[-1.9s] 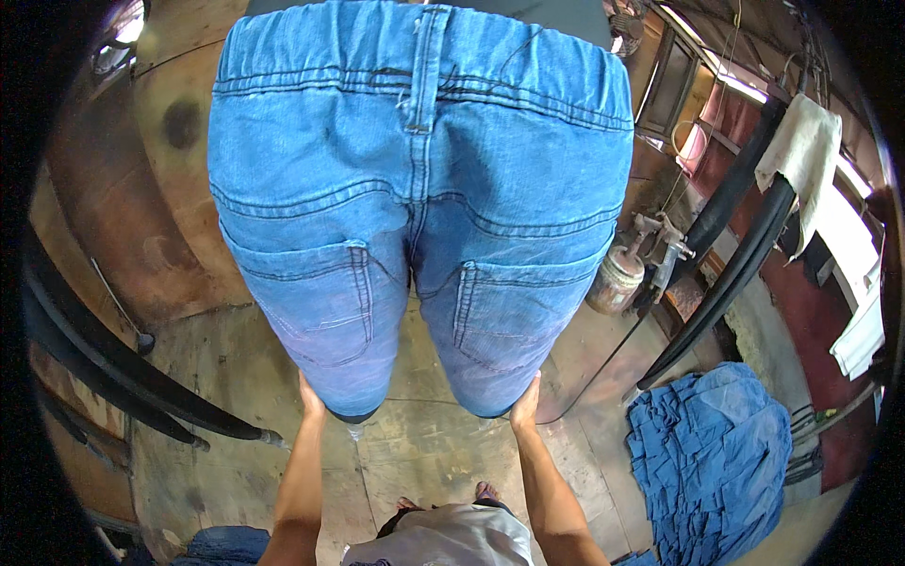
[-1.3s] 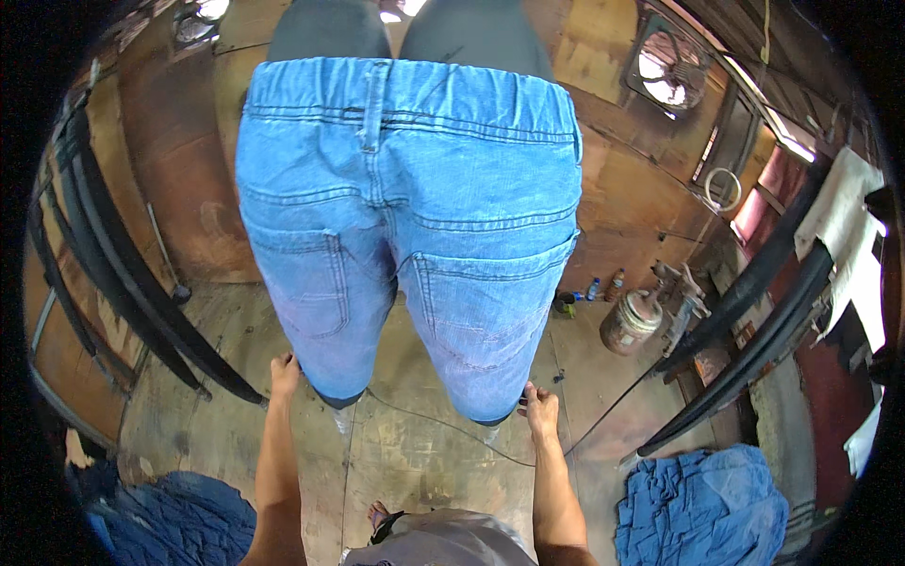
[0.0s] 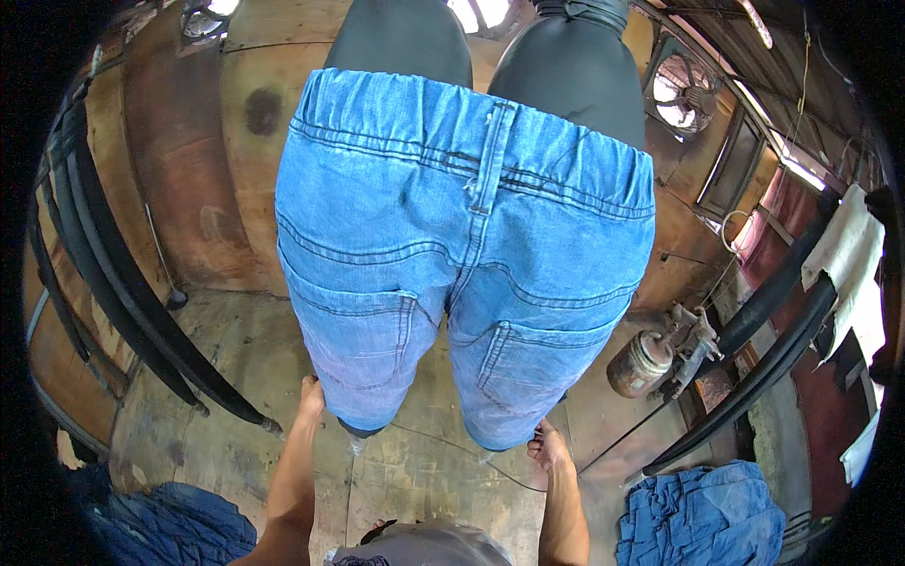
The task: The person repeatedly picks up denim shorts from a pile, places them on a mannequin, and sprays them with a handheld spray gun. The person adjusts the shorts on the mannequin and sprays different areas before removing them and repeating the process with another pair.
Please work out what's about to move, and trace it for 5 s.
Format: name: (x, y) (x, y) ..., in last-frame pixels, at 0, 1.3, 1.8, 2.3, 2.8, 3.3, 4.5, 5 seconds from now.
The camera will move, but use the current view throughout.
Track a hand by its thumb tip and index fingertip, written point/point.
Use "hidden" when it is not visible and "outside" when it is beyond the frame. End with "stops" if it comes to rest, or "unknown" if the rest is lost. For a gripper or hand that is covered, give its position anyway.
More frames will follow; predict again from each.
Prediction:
denim shorts with purple tint: (460, 255) (414, 243) (477, 353) (424, 556) outside outside hidden hidden
left hand: (326, 371)/(331, 372) (320, 379)/(328, 383) (347, 451)/(351, 460) outside outside outside (472, 550)/(460, 551) outside
right hand: (540, 414)/(534, 429) (495, 383)/(492, 388) (481, 453)/(484, 449) outside outside outside unknown

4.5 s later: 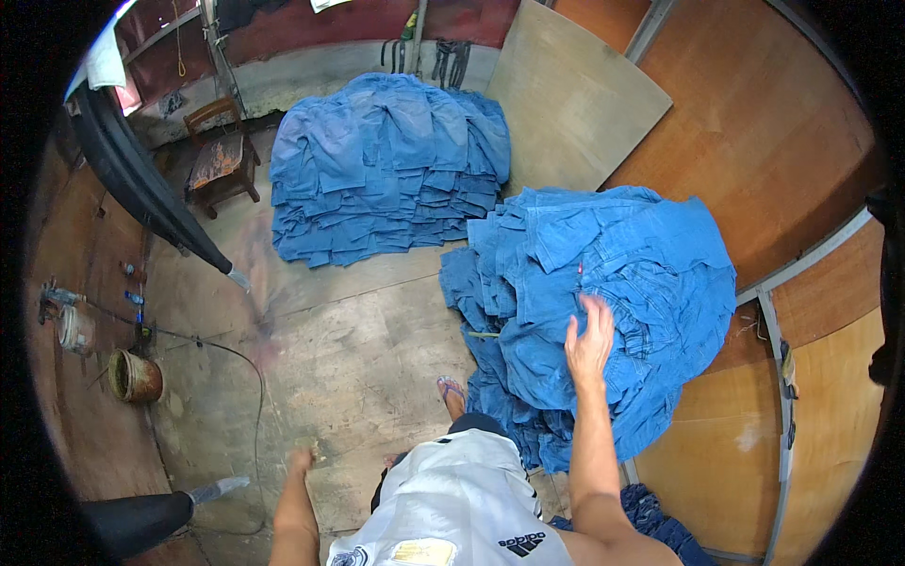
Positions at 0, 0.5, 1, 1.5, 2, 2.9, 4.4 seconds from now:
bright blue denim shorts: (580, 269) (609, 263) (536, 275) (321, 407) (283, 488) (280, 461) (276, 502)
left hand: (310, 442)/(314, 452) (388, 411)/(387, 416) (421, 398)/(423, 385) (330, 452)/(330, 443) (262, 485)/(256, 474) (349, 493)/(344, 492) (349, 541)/(351, 535)
right hand: (577, 320)/(583, 307) (609, 313)/(619, 285) (509, 333)/(501, 304) (363, 374)/(354, 357) (287, 424)/(270, 399) (288, 379)/(288, 384) (276, 469)/(274, 470)

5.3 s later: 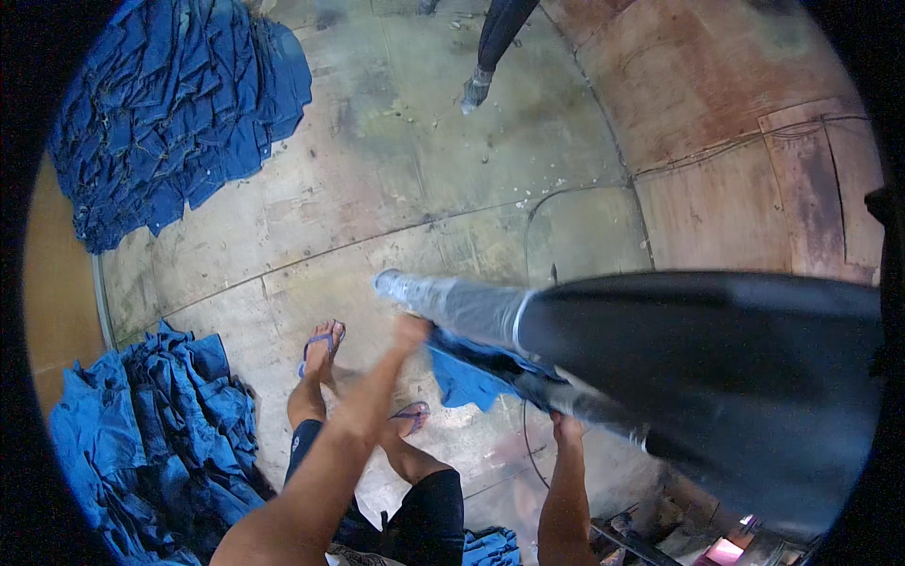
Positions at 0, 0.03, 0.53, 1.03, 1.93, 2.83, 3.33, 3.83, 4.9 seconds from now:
bright blue denim shorts: (478, 371) (471, 356) (491, 255) (528, 400) hidden hidden hidden hidden hidden
left hand: (421, 331)/(415, 338) (405, 312)/(401, 320) (475, 154)/(435, 181) (635, 296)/(599, 289) unknown
right hand: (566, 397)/(564, 393) (562, 384)/(561, 380) (637, 371)/(623, 388) (641, 475)/(630, 480) unknown

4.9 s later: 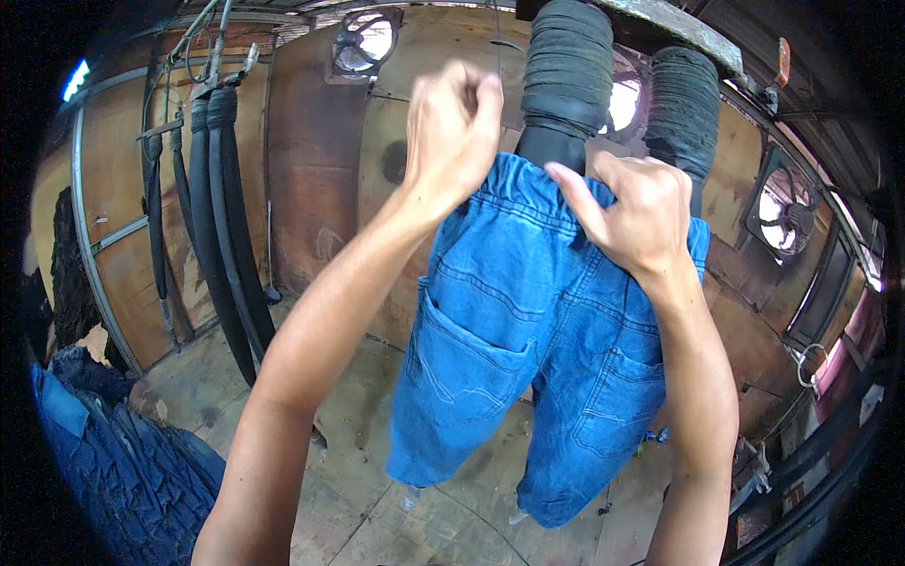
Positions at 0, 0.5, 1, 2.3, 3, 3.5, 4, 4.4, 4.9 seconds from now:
bright blue denim shorts: (544, 333) (512, 358) (533, 381) (518, 388) (497, 375) (512, 364) (527, 350) (536, 343) (540, 350)
black inflatable mannequin legs: (566, 262) (549, 290) (538, 317) (524, 378) (506, 356) (506, 356) (506, 356) (506, 356) (566, 306)
right hand: (545, 175)/(604, 195) (623, 167)/(629, 185) (736, 185)/(711, 168) (621, 173)/(623, 204) (587, 223)/(646, 256) (591, 221)/(637, 260) (599, 388)/(599, 384) (534, 493)/(545, 485) (649, 487)/(629, 457)

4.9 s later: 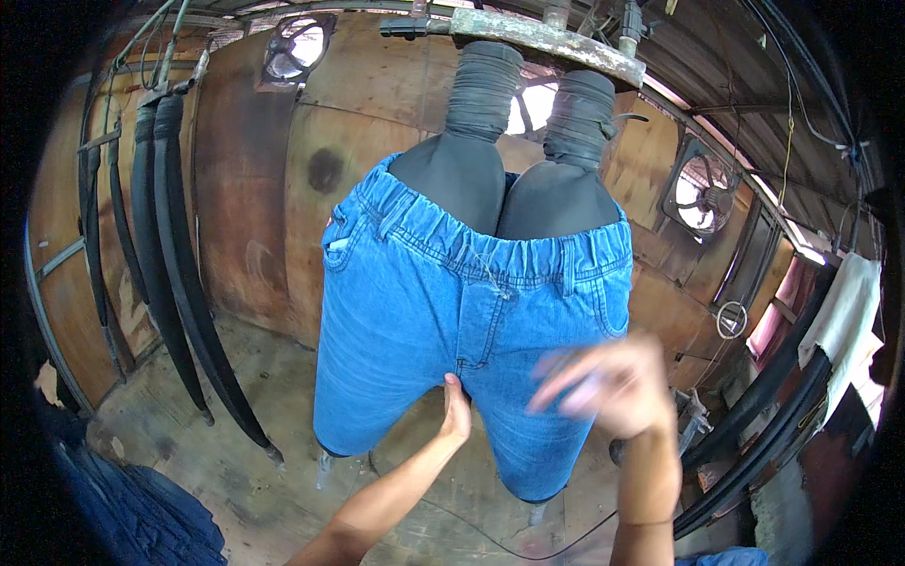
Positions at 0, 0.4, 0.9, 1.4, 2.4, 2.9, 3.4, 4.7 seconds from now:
bright blue denim shorts: (467, 325) (475, 335) (516, 355) (459, 360) (464, 326) (459, 320) (456, 335) (456, 335)
black inflatable mannequin legs: (481, 269) (493, 286) (521, 320) (466, 336) (483, 310) (479, 291) (473, 297) (473, 297)
metal spray gun with canister: (686, 427) (686, 427) (686, 427) (686, 427) (664, 436) (697, 481) outside outside
left hand: (438, 373)/(456, 357) (437, 367)/(458, 353) (431, 339)/(470, 345) (327, 388)/(344, 386) (335, 474)/(296, 458) (348, 493)/(282, 463) (465, 563)/(471, 561) (603, 363)/(598, 322)
right hand: (574, 397)/(551, 377) (692, 28)/(696, 10) (723, 28)/(714, 36) (660, 294)/(646, 307) (672, 421)/(672, 413) (723, 452)/(700, 459) outside outside

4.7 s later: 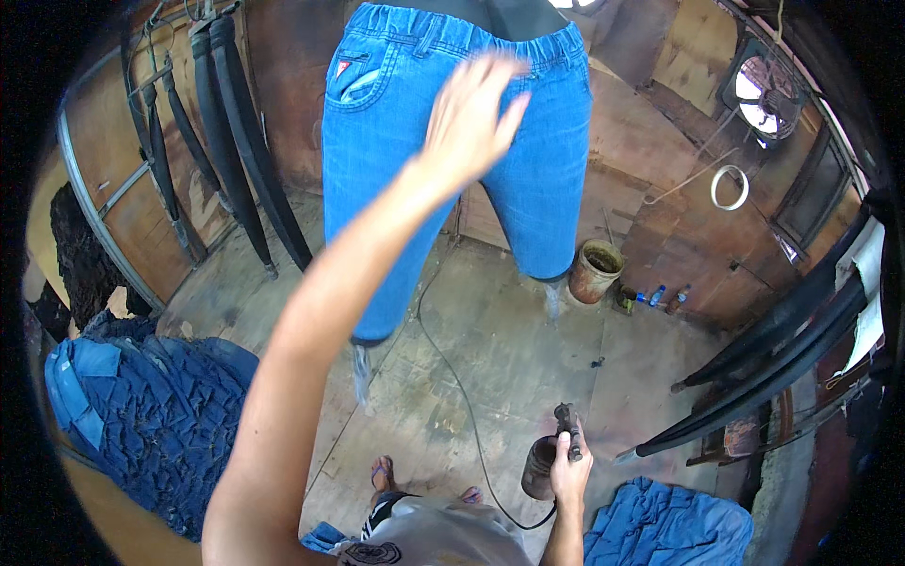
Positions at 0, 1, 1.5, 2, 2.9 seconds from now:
black inflatable mannequin legs: (467, 120) (450, 112) (456, 116) (443, 121) (454, 134)
metal spray gun with canister: (552, 453) (444, 290) (502, 352) (524, 266) (410, 302)
left hand: (528, 109)/(515, 74) (521, 65)/(510, 49) (519, 63)/(506, 53) (483, 69)/(468, 56) (396, 13)/outside
right hand: (563, 434)/(575, 416) (508, 334)/(550, 311) (554, 346)/(563, 345) (610, 312)/(594, 309) (486, 336)/(477, 320)

